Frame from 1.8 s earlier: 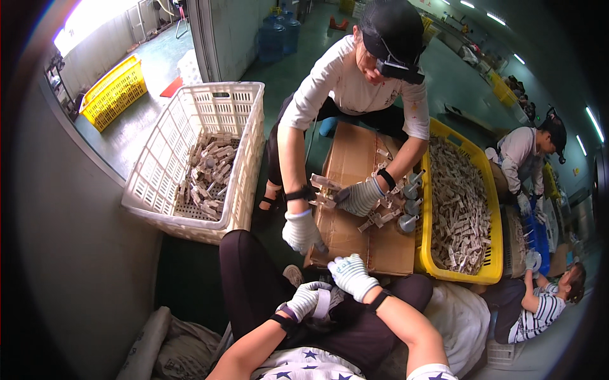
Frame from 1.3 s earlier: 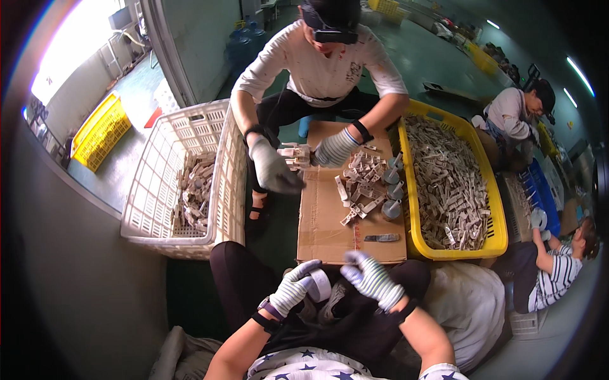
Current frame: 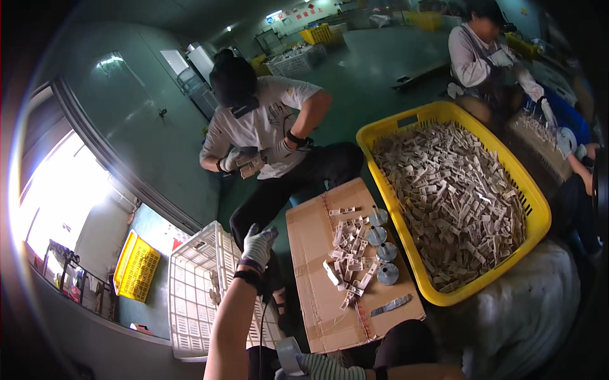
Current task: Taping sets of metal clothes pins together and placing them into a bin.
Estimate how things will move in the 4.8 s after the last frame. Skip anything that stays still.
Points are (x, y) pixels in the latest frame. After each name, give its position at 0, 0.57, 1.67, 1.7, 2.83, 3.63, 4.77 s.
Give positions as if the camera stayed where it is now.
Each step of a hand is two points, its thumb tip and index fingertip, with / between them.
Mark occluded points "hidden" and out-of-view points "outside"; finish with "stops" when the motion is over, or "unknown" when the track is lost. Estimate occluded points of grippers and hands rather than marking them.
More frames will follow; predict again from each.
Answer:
roll of tape: (288, 355) (298, 336) (302, 360) (302, 368) (337, 363) (323, 363) hidden
left hand: (269, 231)/(258, 225) (281, 229)/(264, 227) (274, 268)/(256, 255) (268, 282)/(255, 268) (323, 347)/(328, 344) (320, 364)/(324, 355) (329, 364)/(336, 356)
right hand: (285, 379)/(284, 373) (287, 360)/(286, 350) (300, 371)/(297, 367) outside/(295, 379) (336, 365)/(337, 365) (333, 359)/(334, 354) (330, 367)/(331, 370)

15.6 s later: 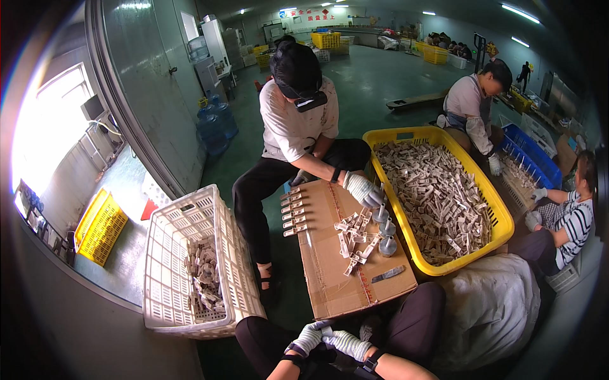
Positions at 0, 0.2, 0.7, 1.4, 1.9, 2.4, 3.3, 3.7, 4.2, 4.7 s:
pile of metal clothes pins: (357, 238) (357, 238) (357, 238) (357, 238) (357, 238) (350, 238) (345, 210) stops
metal spindle with round base: (387, 246) (387, 246) (387, 246) (388, 234) (373, 200) (364, 189) stops
metal spindle with round base: (387, 228) (387, 228) (387, 228) (387, 228) (372, 189) (365, 178) stops
metal spindle with round base: (380, 215) (380, 215) (380, 215) (380, 215) (364, 177) (355, 171) stops
right hand: (324, 340)/(320, 340) (324, 339)/(320, 339) (351, 319)/(361, 301) (377, 247)/(386, 218) (368, 214)/(372, 193) (356, 249)/(370, 217) (360, 235)/(363, 217) (405, 255)/(412, 237) (409, 263)/(418, 255) (443, 257)/(452, 233)

